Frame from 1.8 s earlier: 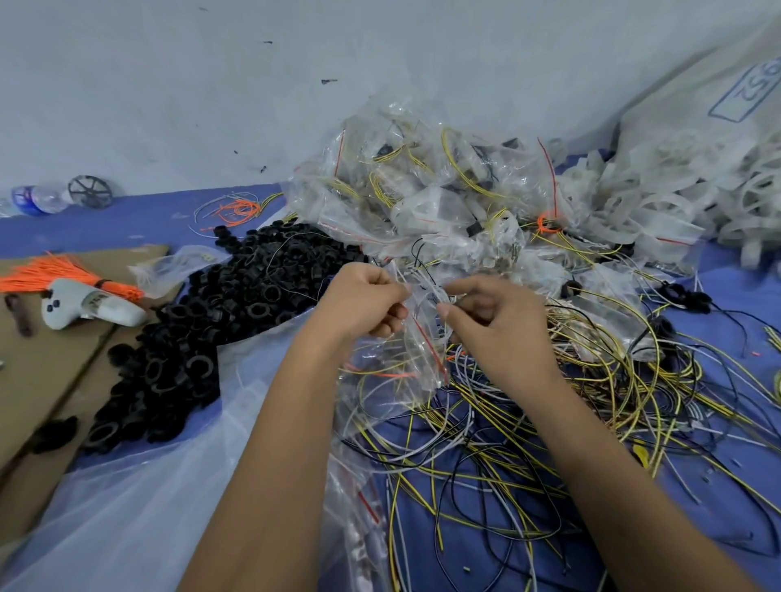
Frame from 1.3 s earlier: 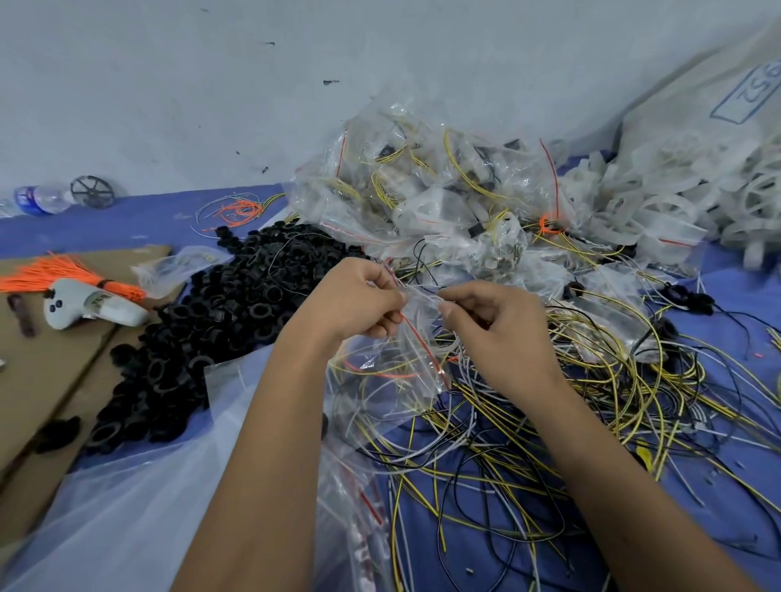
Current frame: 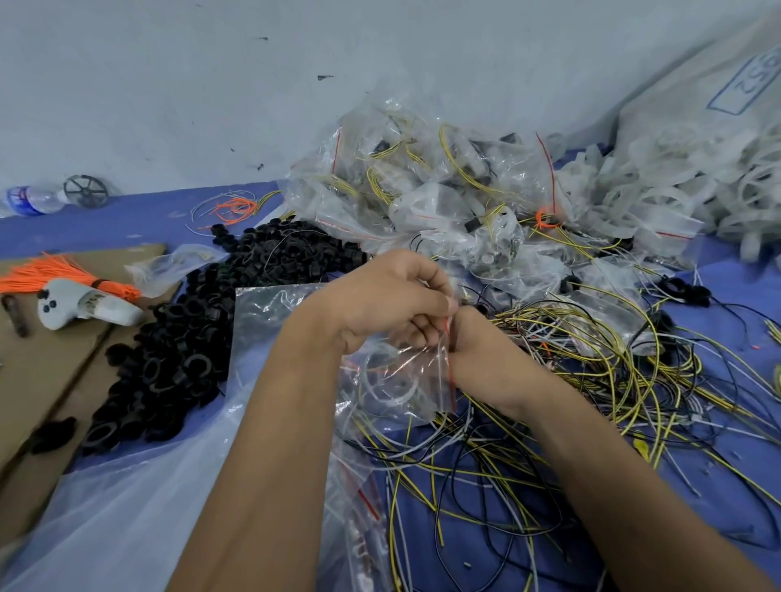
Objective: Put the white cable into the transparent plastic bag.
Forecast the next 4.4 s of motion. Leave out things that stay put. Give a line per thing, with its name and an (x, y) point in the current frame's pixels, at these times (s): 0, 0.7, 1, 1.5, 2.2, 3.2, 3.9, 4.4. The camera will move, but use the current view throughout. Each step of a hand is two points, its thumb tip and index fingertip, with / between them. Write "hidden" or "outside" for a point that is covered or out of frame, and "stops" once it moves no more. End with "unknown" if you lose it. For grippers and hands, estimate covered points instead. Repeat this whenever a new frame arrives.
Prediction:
clear zip bag with red seal: (360, 366) (361, 362) (356, 371) (362, 368) (348, 353) (350, 349) (341, 345) (333, 347)
coiled white cable: (393, 381) hidden hidden hidden (317, 397) (303, 404) stops
small clear bag of hardware: (447, 251) (447, 251) (447, 251) (447, 251) (447, 251) (445, 245) (448, 238) (472, 268)
left hand: (447, 312)/(446, 313) (437, 285)/(434, 287) (398, 310)/(400, 312) (396, 332)/(394, 337) (324, 307)/(319, 332) (324, 338)/(314, 361) (326, 288)/(321, 309) (345, 245)/(359, 282)
right hand: (405, 366)/(400, 356) (400, 346)/(403, 362) (417, 334)/(401, 350) (452, 317)/(443, 308) (418, 280)/(425, 298) (442, 291)/(422, 286) (481, 240)/(473, 238) (517, 253)/(510, 242)

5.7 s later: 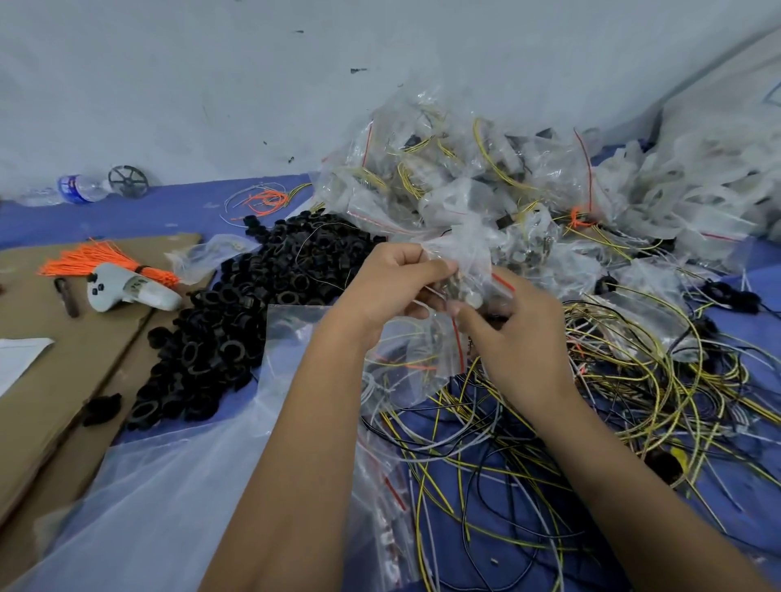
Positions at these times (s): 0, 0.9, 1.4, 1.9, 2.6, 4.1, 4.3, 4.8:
clear zip bag with red seal: (384, 360) (383, 358) (356, 356) (415, 370) (390, 378) (343, 376) stops
small clear bag of hardware: (470, 262) (454, 286) (434, 336) (326, 356) hidden hidden hidden hidden
left hand: (453, 263)/(439, 279) (413, 299)/(409, 295) (446, 280)/(440, 287) (505, 286)/(498, 287) (429, 332)/(417, 352) (571, 333)/(551, 329) (574, 330)/(553, 331) outside
right hand: (451, 299)/(461, 287) (466, 295)/(453, 295) (448, 334)/(445, 329) (432, 348)/(426, 324) (541, 247)/(508, 273) (599, 252)/(599, 269) (613, 242)/(602, 237) outside

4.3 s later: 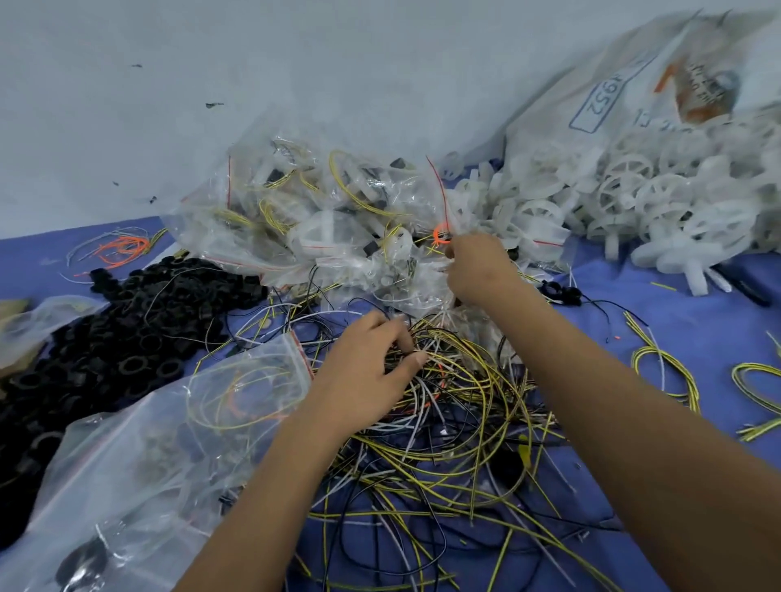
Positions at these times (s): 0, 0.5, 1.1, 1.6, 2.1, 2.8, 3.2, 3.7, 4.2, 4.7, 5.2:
clear zip bag with red seal: (165, 458) (165, 458) (165, 458) (165, 458) (193, 450) (230, 450) (246, 455) (228, 467) (269, 448) (218, 446) (218, 446)
coiled yellow cable: (664, 373) (664, 373) (722, 318) (471, 286) (312, 360) (337, 404) (299, 416) (203, 449) (261, 432) (216, 424) (216, 424)
left hand: (426, 351)/(411, 354) (601, 346)/(584, 344) (564, 359)/(573, 360) (399, 302)/(382, 321) (250, 353)/(242, 363) (309, 361)/(301, 363) (343, 360)/(332, 361) (323, 375)/(311, 372) (335, 366)/(334, 367) (371, 352)/(386, 337) (499, 413)/(477, 373)
right hand: (459, 260)/(453, 255) (669, 344)/(663, 349) (738, 319)/(731, 316) (491, 269)/(488, 266) (336, 327)/(330, 341) (308, 370)/(298, 368) (319, 369)/(308, 382) (262, 441)/(250, 420) (349, 352)/(346, 357) (380, 367)/(373, 358) (516, 345)/(505, 355)

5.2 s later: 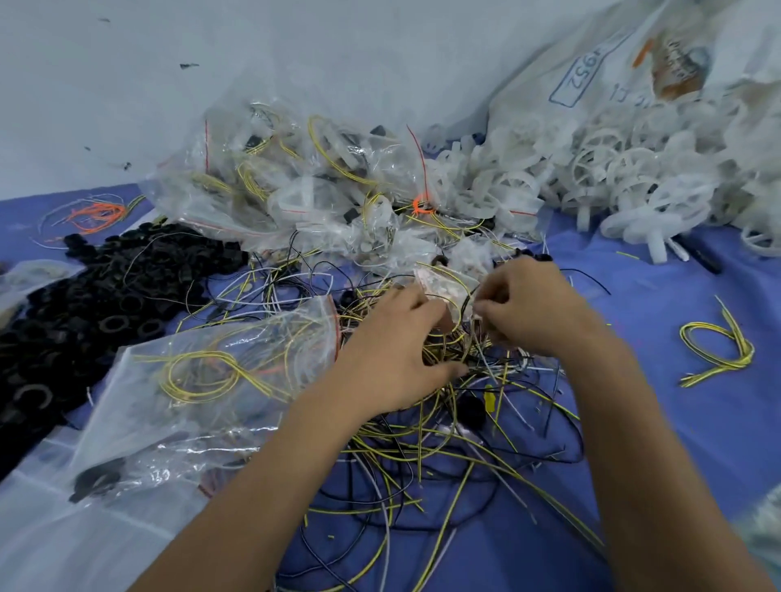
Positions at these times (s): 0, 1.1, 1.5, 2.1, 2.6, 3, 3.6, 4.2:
coiled black cable: (478, 320) (504, 293) (511, 296) (515, 321) (488, 297) (476, 296) (396, 249) (347, 256)
left hand: (467, 365)/(449, 330) (472, 337)/(467, 324) (461, 288)/(479, 283) (521, 365)/(490, 331) (480, 318)/(465, 303) (456, 296)/(460, 301) (374, 235)/(378, 243) (314, 251)/(309, 270)
right hand: (485, 303)/(475, 314) (546, 266)/(543, 270) (534, 279)/(537, 283) (532, 304)/(553, 333) (504, 286)/(499, 286) (512, 310)/(532, 332) (413, 193)/(404, 227) (359, 264)/(363, 261)

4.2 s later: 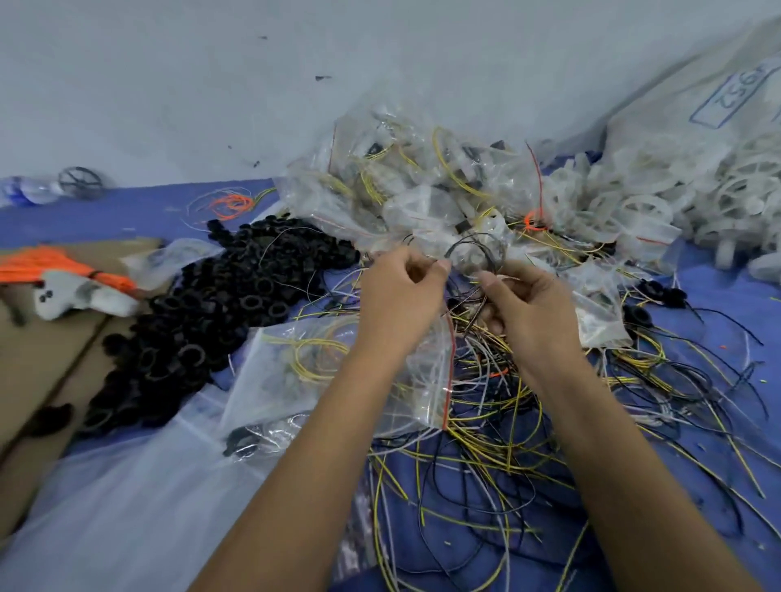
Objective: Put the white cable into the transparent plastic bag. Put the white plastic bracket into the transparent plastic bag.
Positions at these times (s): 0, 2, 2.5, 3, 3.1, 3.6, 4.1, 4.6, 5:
clear zip bag with red seal: (330, 381) (371, 376) (361, 375) (380, 372) (384, 382) (339, 377) (339, 377) (382, 379) (374, 369)
coiled yellow cable: (317, 358) (344, 363) (331, 365) (379, 385) (390, 385) (337, 364) (337, 364) (346, 365) (353, 365)
coiled black cable: (473, 266) (355, 362) (345, 359) (344, 363) (344, 363) (343, 367) (343, 367) hidden hidden
white plastic ring bracket: hidden hidden hidden hidden hidden (617, 193) (610, 212) (459, 289) (413, 340)
left hand: (445, 258)/(438, 276) (331, 310)/(337, 312) (307, 273)/(306, 285) (390, 293)/(374, 332) (396, 276)/(379, 316) (578, 245)/(557, 272) (555, 275)/(535, 286) (408, 300)/(399, 309) (427, 275)/(412, 279)
right hand: (485, 276)/(486, 273) (413, 379)/(414, 363) (430, 317)/(401, 332) (464, 279)/(434, 320) (447, 289)/(438, 331) (604, 235)/(600, 216) (582, 226)/(599, 237) (486, 268)/(462, 274) (426, 315)/(412, 319)

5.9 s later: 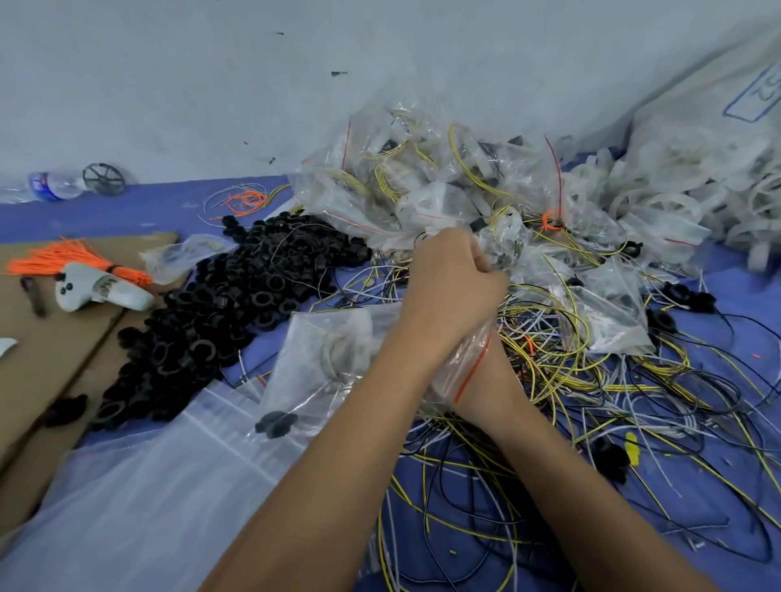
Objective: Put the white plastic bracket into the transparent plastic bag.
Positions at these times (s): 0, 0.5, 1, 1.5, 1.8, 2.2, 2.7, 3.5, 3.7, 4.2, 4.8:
clear zip bag with red seal: (354, 366) (344, 364) (346, 355) (392, 379) (384, 365) (381, 365) (351, 359) (384, 360) (383, 350) (397, 345) (463, 413)
white plastic ring bracket: (348, 345) (347, 348) (346, 351) (351, 355) (354, 358) (342, 351) (323, 341) (335, 354) (332, 353) (369, 351) (428, 419)
white plastic spoked wheel bracket: hidden hidden hidden (644, 161) (486, 239) (420, 341) (374, 328) (372, 380) (372, 377) (439, 344) (486, 379)
left hand: (491, 276)/(488, 279) (507, 258)/(499, 269) (576, 244)/(567, 245) (436, 307)/(446, 287) (415, 289)/(408, 268) (451, 274)/(442, 260) (480, 267)/(486, 261) (412, 305)/(397, 321) (399, 280)/(381, 300) (372, 260)/(383, 282) (402, 296)/(405, 315)
right hand: (446, 327)/(426, 348) (579, 206)/(571, 212) (567, 220)/(554, 179) (638, 154)/(656, 148) (509, 259)/(496, 255) (441, 313)/(434, 322) (423, 347)/(418, 336) (465, 278)/(420, 324) (432, 338)/(432, 335) (458, 283)/(437, 281) (486, 282)/(469, 298)

